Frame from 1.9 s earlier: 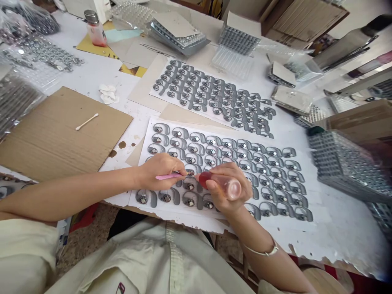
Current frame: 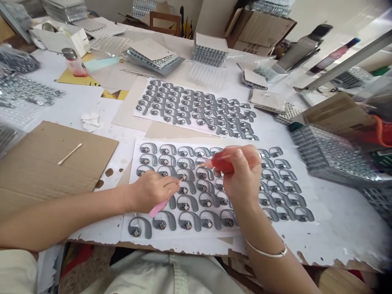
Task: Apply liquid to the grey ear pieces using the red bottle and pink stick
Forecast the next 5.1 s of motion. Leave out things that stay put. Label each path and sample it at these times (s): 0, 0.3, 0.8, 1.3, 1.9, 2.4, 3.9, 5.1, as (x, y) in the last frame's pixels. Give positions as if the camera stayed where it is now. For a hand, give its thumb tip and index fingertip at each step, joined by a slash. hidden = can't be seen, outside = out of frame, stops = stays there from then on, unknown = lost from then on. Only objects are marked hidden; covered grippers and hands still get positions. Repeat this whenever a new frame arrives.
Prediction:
red squeeze bottle: (232, 160) (218, 165) (206, 174) (204, 173) (205, 173) (205, 173) (210, 175) (208, 180)
pink stick: (162, 204) (162, 210) (162, 208) (161, 209) (161, 208) (161, 208) (161, 206) (162, 193)
right hand: (234, 149)/(227, 156) (210, 160)/(210, 166) (193, 169)/(199, 171) (192, 168)/(196, 171) (194, 167)/(197, 172) (194, 167)/(197, 171) (198, 169)/(202, 173) (196, 174)/(201, 177)

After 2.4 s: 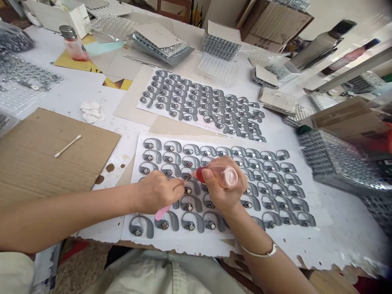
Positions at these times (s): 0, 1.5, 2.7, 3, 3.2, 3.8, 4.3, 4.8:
red squeeze bottle: (216, 176) (221, 178) (218, 184) stops
pink stick: (164, 209) (165, 207) (166, 193) (165, 186) (165, 184) (165, 181) (164, 179) (164, 178)
left hand: (178, 189)/(175, 192) (175, 187)/(176, 191) (178, 185)/(179, 188) (179, 183)/(182, 185) stops
right hand: (203, 169)/(207, 173) (206, 171)/(212, 175) (205, 176)/(211, 179) (204, 176)/(212, 180) (204, 176)/(211, 181) (203, 177)/(210, 181) (201, 177)/(208, 181) (205, 177)/(208, 180)

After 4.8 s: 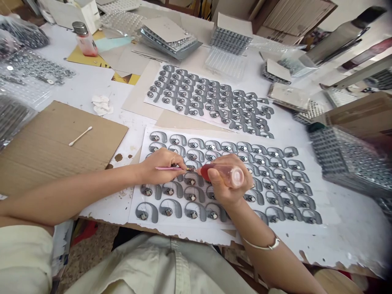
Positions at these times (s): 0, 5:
pink stick: (169, 168) (204, 145)
left hand: (184, 172)/(185, 173) (218, 160)/(220, 163)
right hand: (209, 167)/(212, 170) (258, 210)/(246, 197)

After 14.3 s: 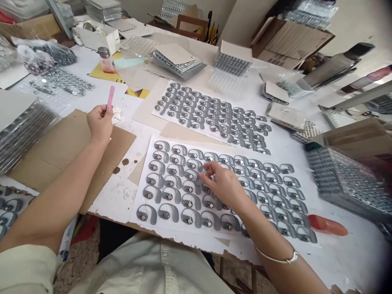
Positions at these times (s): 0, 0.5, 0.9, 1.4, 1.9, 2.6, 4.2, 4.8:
red squeeze bottle: (327, 225) (327, 225) (327, 225) (327, 225) (327, 225) hidden hidden (264, 155)
pink stick: (110, 100) (117, 104) (114, 103) (113, 103) (114, 102) (41, 70) (181, 171) (179, 180)
grey hooked ear piece: (193, 176) (193, 176) (195, 172) (196, 171) (229, 158) (104, 134) (106, 130) (106, 130)
left hand: (111, 109)/(113, 107) (116, 112)/(118, 111) (114, 112)/(116, 110) (112, 111)/(113, 109) (113, 112)/(114, 110) (46, 89)/(50, 79) (190, 169)/(196, 170) (190, 172)/(196, 173)
right hand: (201, 173)/(202, 169) (197, 172)/(200, 171) (198, 169)/(200, 171) (199, 170)/(201, 173) (234, 158)/(234, 160) (107, 128)/(113, 130) unknown

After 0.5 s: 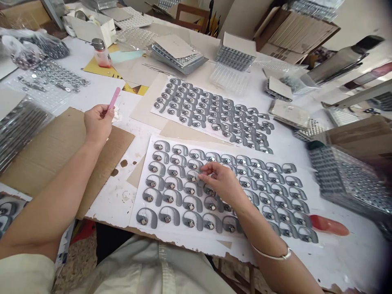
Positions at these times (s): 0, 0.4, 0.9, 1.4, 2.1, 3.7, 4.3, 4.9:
red squeeze bottle: (329, 225) (329, 225) (329, 225) (329, 225) hidden hidden (276, 161) (237, 168)
pink stick: (113, 101) (111, 100) (109, 100) (110, 100) (25, 63) (182, 173) (180, 183) (178, 194)
grey hooked ear piece: (194, 177) (196, 173) (197, 172) (232, 159) (100, 134) (102, 130) stops
left hand: (113, 110)/(115, 109) (111, 110)/(112, 108) (109, 109)/(110, 107) (109, 110)/(111, 108) (33, 85)/(37, 74) (191, 171)/(198, 172) (192, 175)/(198, 176) (189, 181)/(194, 180)
right hand: (199, 174)/(202, 171) (200, 170)/(202, 172) (201, 171)/(202, 174) (238, 160)/(238, 161) (103, 128)/(110, 130) unknown

